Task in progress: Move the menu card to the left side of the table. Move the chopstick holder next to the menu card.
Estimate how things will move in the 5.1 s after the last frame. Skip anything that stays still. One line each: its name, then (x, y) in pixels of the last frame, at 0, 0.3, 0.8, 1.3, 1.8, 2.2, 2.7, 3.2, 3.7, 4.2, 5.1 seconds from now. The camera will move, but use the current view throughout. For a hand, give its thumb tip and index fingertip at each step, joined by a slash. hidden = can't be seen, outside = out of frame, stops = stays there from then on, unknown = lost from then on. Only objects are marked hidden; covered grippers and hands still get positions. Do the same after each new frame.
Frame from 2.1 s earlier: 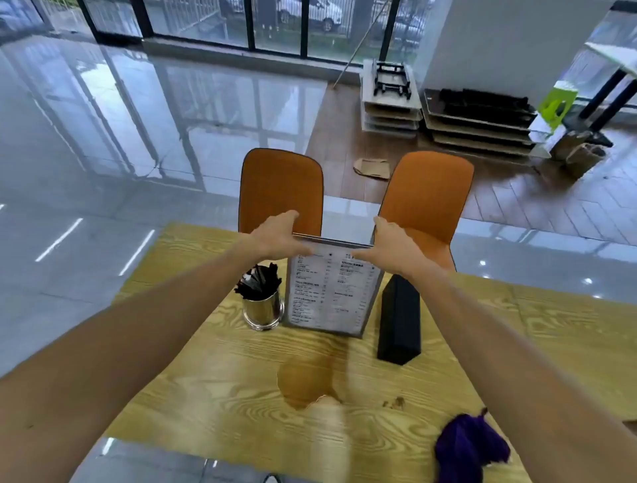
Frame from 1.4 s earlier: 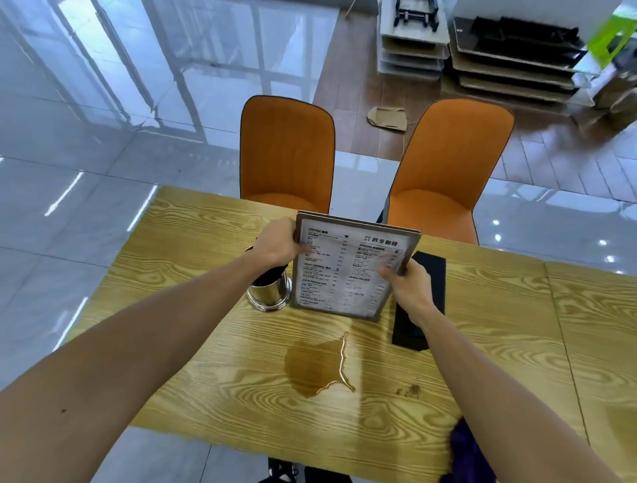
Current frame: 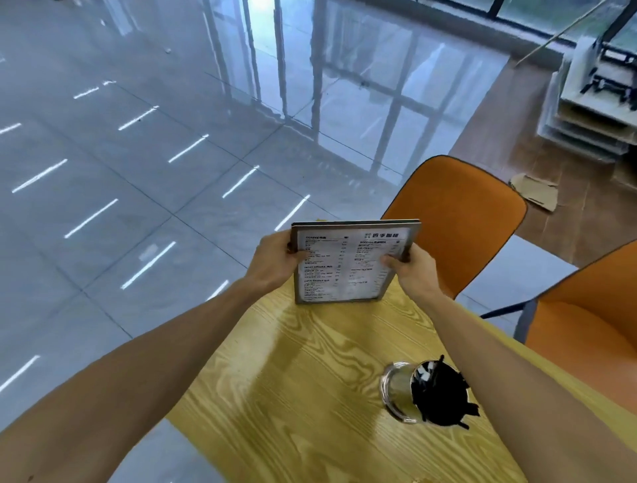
framed menu card: (348, 263) (317, 247) (302, 240) stops
metal chopstick holder with black chopsticks: (423, 393) (423, 393) (423, 393) (423, 393) (423, 393) (423, 393) (423, 393) (419, 379) (376, 323) (279, 309) (243, 315)
left hand: (305, 252)/(308, 243) (273, 240)/(275, 232) (260, 237)/(257, 231) (374, 282)/(354, 268) (624, 413)/(593, 367) (621, 461)/(608, 398) (495, 442)/(457, 339) (432, 402)/(424, 353) (402, 360)/(405, 312) (286, 333)/(262, 289) (243, 340)/(202, 289)
right hand: (386, 256)/(387, 246) (350, 235)/(351, 225) (335, 226)/(344, 215) (429, 270)/(439, 253) (621, 408)/outside (620, 470)/outside (477, 439)/(506, 376) (437, 423)/(450, 377) (391, 355)/(400, 302) (287, 332)/(290, 285) (232, 342)/(241, 295)

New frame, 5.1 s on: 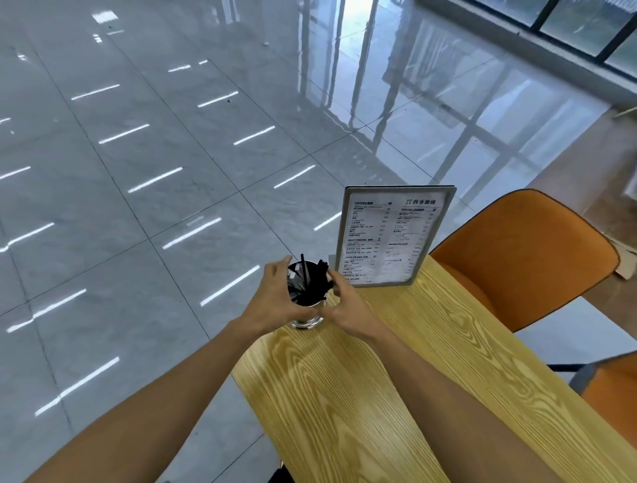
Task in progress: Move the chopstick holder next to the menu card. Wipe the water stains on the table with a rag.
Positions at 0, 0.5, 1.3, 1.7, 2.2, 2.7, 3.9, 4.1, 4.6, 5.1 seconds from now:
left hand: (323, 311)/(292, 256) (446, 325)/(431, 282) outside outside outside outside outside outside outside outside/(486, 472)
right hand: (309, 310)/(322, 271) (455, 332)/(478, 304) outside outside outside outside outside outside outside outside/(505, 480)

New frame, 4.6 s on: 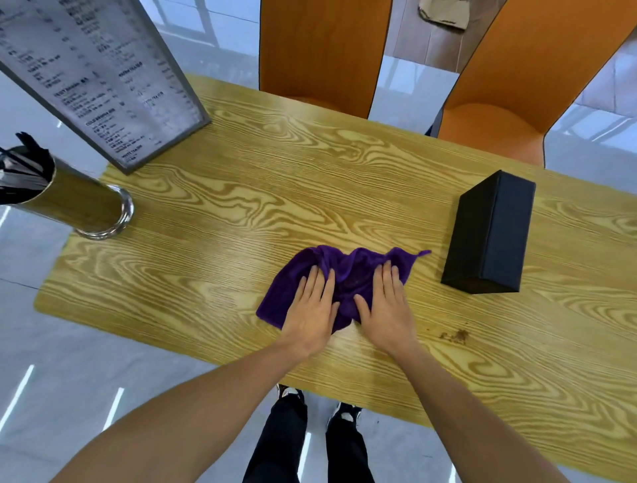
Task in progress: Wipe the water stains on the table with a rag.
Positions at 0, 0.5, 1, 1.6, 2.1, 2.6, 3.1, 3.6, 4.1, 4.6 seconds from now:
purple rag: (338, 284) (337, 247) (321, 337) (296, 239) (340, 268) (320, 343) (250, 230) (311, 251) (350, 324) (416, 314)
left hand: (336, 300)/(328, 269) (339, 252)/(345, 237) (323, 361)/(328, 349) (303, 251)/(301, 229) (341, 289)/(349, 262) (317, 368)/(319, 347) (262, 239)/(256, 217) (322, 265)/(324, 238) (370, 329)/(367, 319) (439, 319)/(436, 304)
right hand: (359, 293)/(383, 265) (358, 254)/(361, 232) (345, 357)/(343, 336) (320, 244)/(323, 221) (364, 283)/(371, 263) (339, 366)/(341, 346) (277, 236)/(276, 212) (338, 268)/(336, 243) (389, 339)/(382, 311) (464, 320)/(461, 316)

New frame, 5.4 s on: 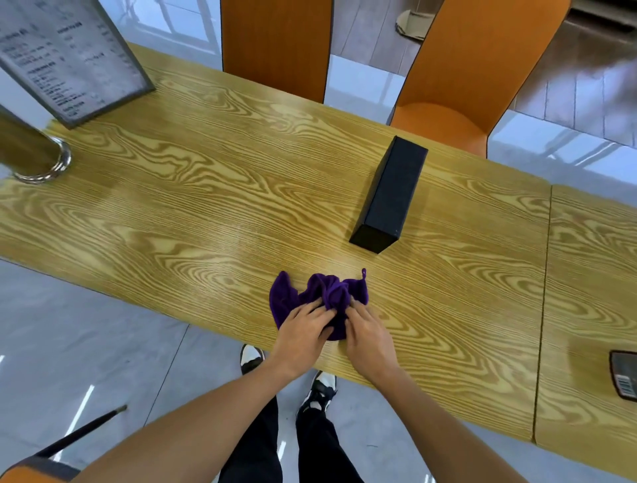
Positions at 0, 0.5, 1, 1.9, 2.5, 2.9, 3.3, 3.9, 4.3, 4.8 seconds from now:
purple rag: (320, 302) (237, 306) (316, 274) (291, 320) (282, 232) (280, 235) (276, 276) (266, 337) (265, 324) (271, 268)
left hand: (330, 328)/(337, 309) (253, 326)/(260, 312) (323, 270)/(321, 250) (284, 332)/(299, 323) (278, 248)/(287, 225) (275, 252)/(285, 231) (266, 289)/(278, 271) (273, 336)/(276, 315) (279, 322)/(282, 303) (259, 277)/(267, 256)
right hand: (349, 321)/(342, 302) (273, 317)/(268, 310) (365, 261)/(366, 257) (322, 330)/(316, 327) (315, 246)/(313, 223) (316, 250)/(315, 227) (308, 291)/(311, 269) (294, 336)/(285, 331) (302, 317)/(286, 312) (312, 265)/(305, 248)

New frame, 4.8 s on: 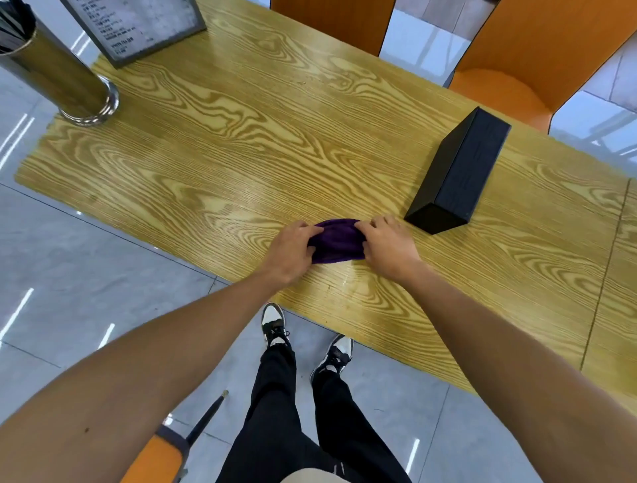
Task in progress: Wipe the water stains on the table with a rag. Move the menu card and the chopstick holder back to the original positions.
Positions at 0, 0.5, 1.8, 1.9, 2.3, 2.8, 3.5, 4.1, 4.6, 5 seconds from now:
framed menu card: (134, 20) (134, 20) (134, 20) (134, 20) (134, 20) (134, 20) (134, 20) (134, 20) (134, 20) outside
purple rag: (338, 241) (335, 314) (411, 307) (411, 308) (407, 315) (415, 310) stops
left hand: (310, 247)/(319, 226) (321, 325)/(337, 313) (404, 304)/(407, 294) (405, 306)/(409, 297) (404, 302)/(406, 296) (369, 251)/(354, 228) (276, 137)/(249, 104) outside outside outside
right hand: (366, 240)/(358, 221) (353, 322)/(353, 304) (433, 305)/(425, 293) (435, 304)/(426, 294) (420, 286)/(419, 282) (387, 257)/(386, 235) (305, 132)/(307, 91) outside outside outside

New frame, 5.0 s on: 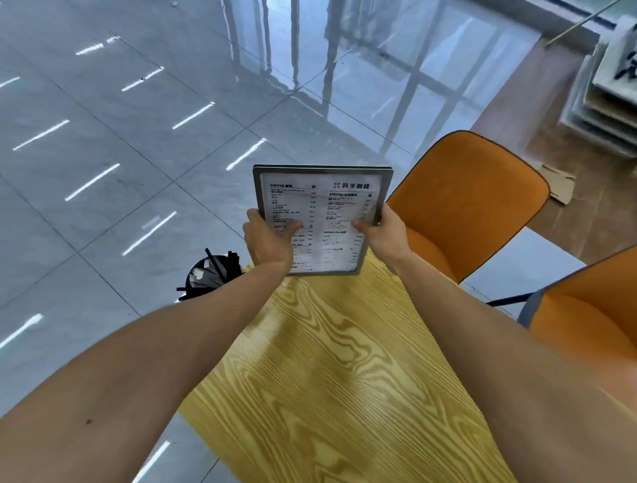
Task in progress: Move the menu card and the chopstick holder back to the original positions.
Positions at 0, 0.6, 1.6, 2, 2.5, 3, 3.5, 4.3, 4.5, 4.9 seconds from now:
framed menu card: (320, 221) (442, 322) (552, 443) (553, 445) (564, 443) stops
metal chopstick holder with black chopsticks: (214, 277) (214, 277) (214, 277) (214, 277) (214, 277) (214, 277) (214, 277) (327, 301) (372, 322) (408, 362)
left hand: (301, 219)/(270, 220) (434, 325)/(399, 304) (545, 439)/(506, 396) (541, 437)/(499, 394) (517, 450)/(478, 389) (323, 322)/(297, 274) (207, 320)/(169, 261) (323, 335)/(313, 282) (374, 363)/(366, 306) (413, 402)/(415, 344)
right hand: (355, 221)/(362, 208) (494, 342)/(505, 330) outside outside outside (336, 369)/(370, 302) (225, 320)/(266, 257) (318, 328)/(348, 290) (369, 356)/(400, 320) (409, 395)/(448, 372)

